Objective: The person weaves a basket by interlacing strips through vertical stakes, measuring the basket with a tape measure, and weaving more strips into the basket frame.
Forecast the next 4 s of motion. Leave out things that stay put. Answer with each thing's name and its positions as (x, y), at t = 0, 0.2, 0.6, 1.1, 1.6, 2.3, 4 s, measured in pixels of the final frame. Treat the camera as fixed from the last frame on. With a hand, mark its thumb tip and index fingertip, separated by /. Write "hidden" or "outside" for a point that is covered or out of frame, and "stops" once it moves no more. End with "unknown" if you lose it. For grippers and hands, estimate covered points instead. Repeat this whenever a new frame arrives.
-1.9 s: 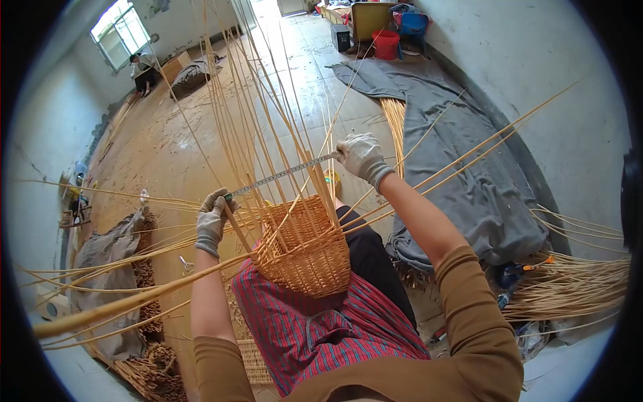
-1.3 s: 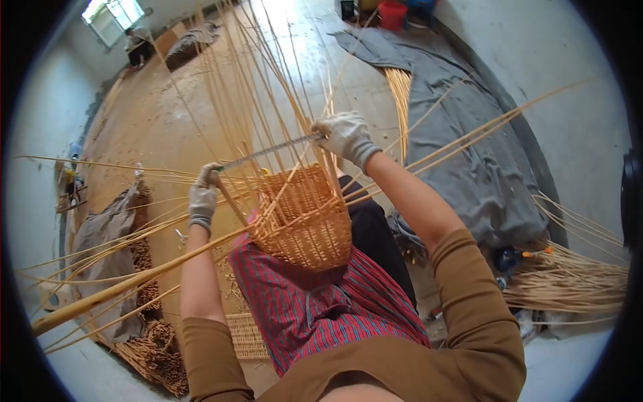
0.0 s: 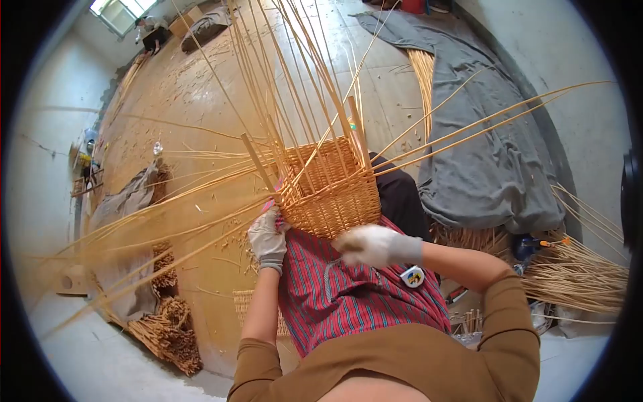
left hand: (288, 226)/(275, 207) (284, 213)/(272, 192) (289, 217)/(275, 195) (288, 214)/(276, 196) (286, 214)/(277, 197) (287, 210)/(275, 203) (296, 161)/(280, 154)
right hand: (348, 264)/(338, 249) (270, 168)/(291, 153) (276, 151)/(319, 153) (282, 165)/(284, 132) (256, 154)/(267, 159) (295, 161)/(294, 173) (376, 143)/(377, 145)

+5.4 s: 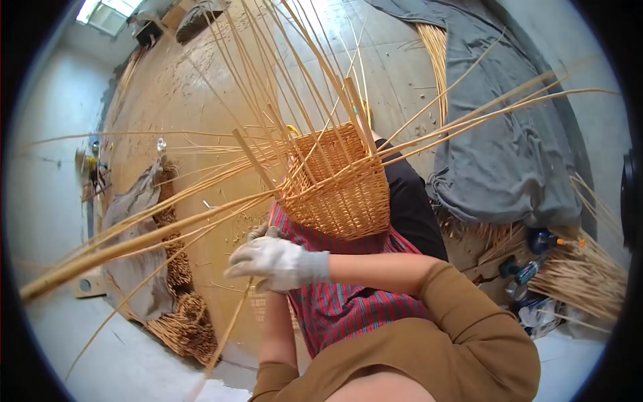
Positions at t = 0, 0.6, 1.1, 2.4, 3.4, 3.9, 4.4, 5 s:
wicker basket with long stakes: (334, 183) (336, 170) (328, 173) (328, 190) (332, 192) (337, 187) (337, 190) (331, 187)
left hand: (251, 234)/(261, 234) (249, 212)/(263, 202) (263, 217)/(271, 210) (293, 193)/(284, 184) (282, 192)/(276, 193) (320, 169)/(324, 173) (331, 160)/(320, 161) (355, 150)/(356, 160)
right hand: (257, 277)/(236, 266) (246, 226)/(249, 219) (256, 241)/(259, 238) (317, 156)/(320, 154) (356, 146)/(358, 143) (348, 142)/(348, 132) (371, 147)/(373, 144) (333, 84)/(327, 56)

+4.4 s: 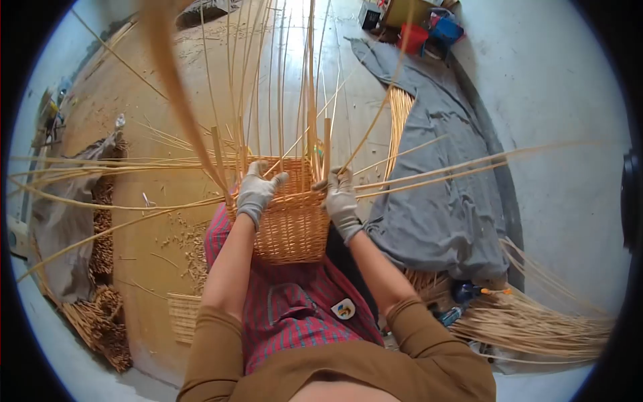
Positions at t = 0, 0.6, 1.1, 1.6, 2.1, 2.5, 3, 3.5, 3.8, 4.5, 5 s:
wicker basket with long stakes: (284, 211) (281, 207) (286, 202) (284, 210) (291, 207) (284, 206) (281, 205) (287, 203) (289, 204) (294, 193) (281, 206)
left hand: (287, 183)/(275, 181) (310, 179)/(308, 189) (317, 218)/(315, 177) (317, 217)/(322, 180) (273, 180)/(273, 176) (325, 188)/(319, 159) (234, 227)/(228, 206) (233, 225)/(226, 209) (234, 224)/(227, 213) (229, 226)/(227, 217) (256, 201)/(257, 206)
right hand: (327, 179)/(328, 177) (311, 117)/(317, 91) (371, 153)/(370, 152) (344, 202)/(336, 186) (310, 193)/(323, 177) (315, 177)/(323, 173) (228, 166)/(264, 172) (236, 154)/(236, 156) (246, 147)/(251, 137) (237, 188)/(235, 197) (302, 189)/(303, 187)

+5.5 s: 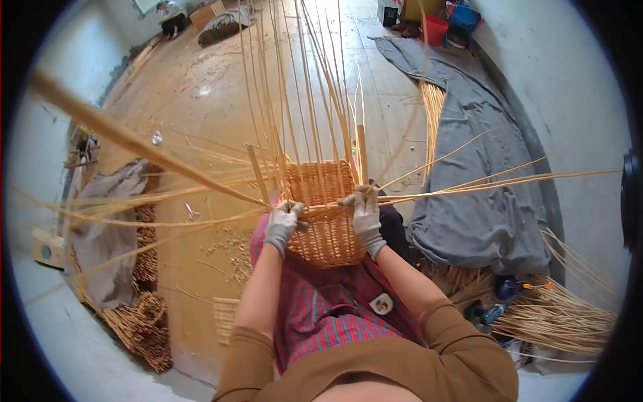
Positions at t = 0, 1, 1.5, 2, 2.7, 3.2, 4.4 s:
wicker basket with long stakes: (321, 213) (327, 212) (331, 208) (334, 209) (323, 208) stops
left hand: (301, 202)/(300, 208) (338, 192)/(333, 200) (248, 215)/(246, 221) (274, 211)/(258, 194) (287, 218)/(276, 211) (284, 209)/(276, 211) (280, 225)/(274, 217)
right hand: (350, 189)/(351, 182) (388, 189)/(391, 182) (309, 237)/(311, 215) (266, 319)/(271, 310) (337, 200)/(339, 195) (274, 147)/(271, 134) (356, 192)/(362, 186)

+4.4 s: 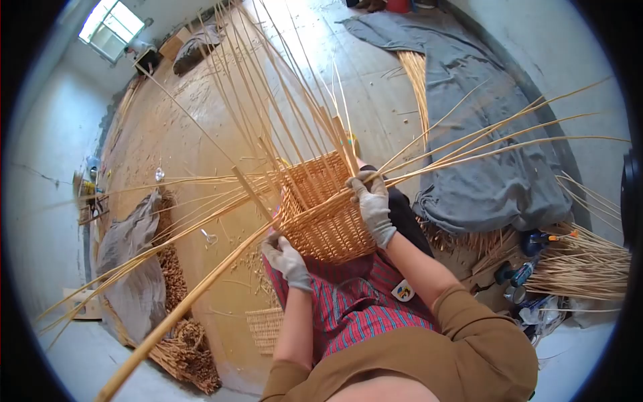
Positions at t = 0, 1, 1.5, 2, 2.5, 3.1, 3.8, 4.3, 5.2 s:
wicker basket with long stakes: (323, 207) (325, 212) (324, 212) (321, 211) (323, 214) (324, 209) (325, 213) (316, 214) (336, 217)
left hand: (285, 232)/(277, 225) (294, 183)/(282, 181) (348, 183)/(347, 193) (375, 208)/(351, 168) (325, 187)/(317, 176) (361, 148)/(331, 129) (286, 231)/(280, 220) (283, 242)/(273, 235) (290, 237)/(293, 229)
right hand: (349, 182)/(354, 174) (373, 167)/(379, 162) (360, 148)/(358, 134) (407, 168)/(415, 162) (338, 198)/(326, 186) (348, 171)/(354, 160) (252, 284)/(247, 284) (332, 187)/(337, 184) (347, 278)/(335, 266)

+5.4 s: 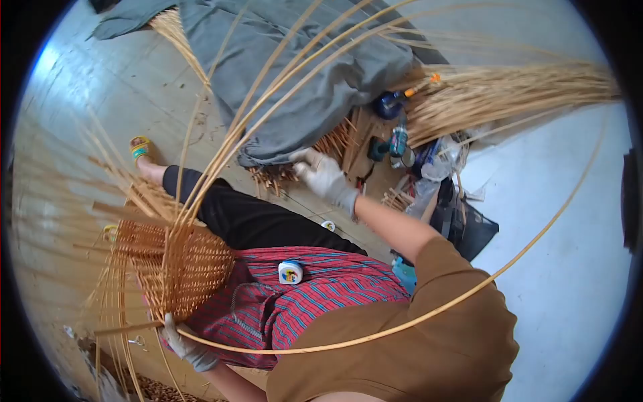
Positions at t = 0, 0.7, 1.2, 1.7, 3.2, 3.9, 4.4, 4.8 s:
wicker basket with long stakes: (176, 259) (166, 270) (169, 275) (170, 256) (138, 262) (143, 273) (162, 273) (160, 287)
small white tape measure: (329, 226) (321, 226) (319, 190) hidden hidden hidden hidden hidden
small dark-bladed knife: hidden hidden (326, 232) (312, 160) (173, 315) (181, 306) hidden hidden
left hand: (165, 318)/(168, 310) (153, 326)/(156, 315) (154, 325)/(157, 312) (161, 315)/(165, 323) (166, 321)/(159, 316) (160, 314)/(156, 316) (155, 311)/(154, 312) (158, 311)/(153, 308)
right hand: (299, 167)/(293, 160) (315, 228)/(324, 230) (317, 240)/(324, 240) (313, 165)/(304, 165) (174, 319)/(185, 318) (186, 311)/(193, 298) (279, 134)/(278, 129) (159, 249)/(159, 239)

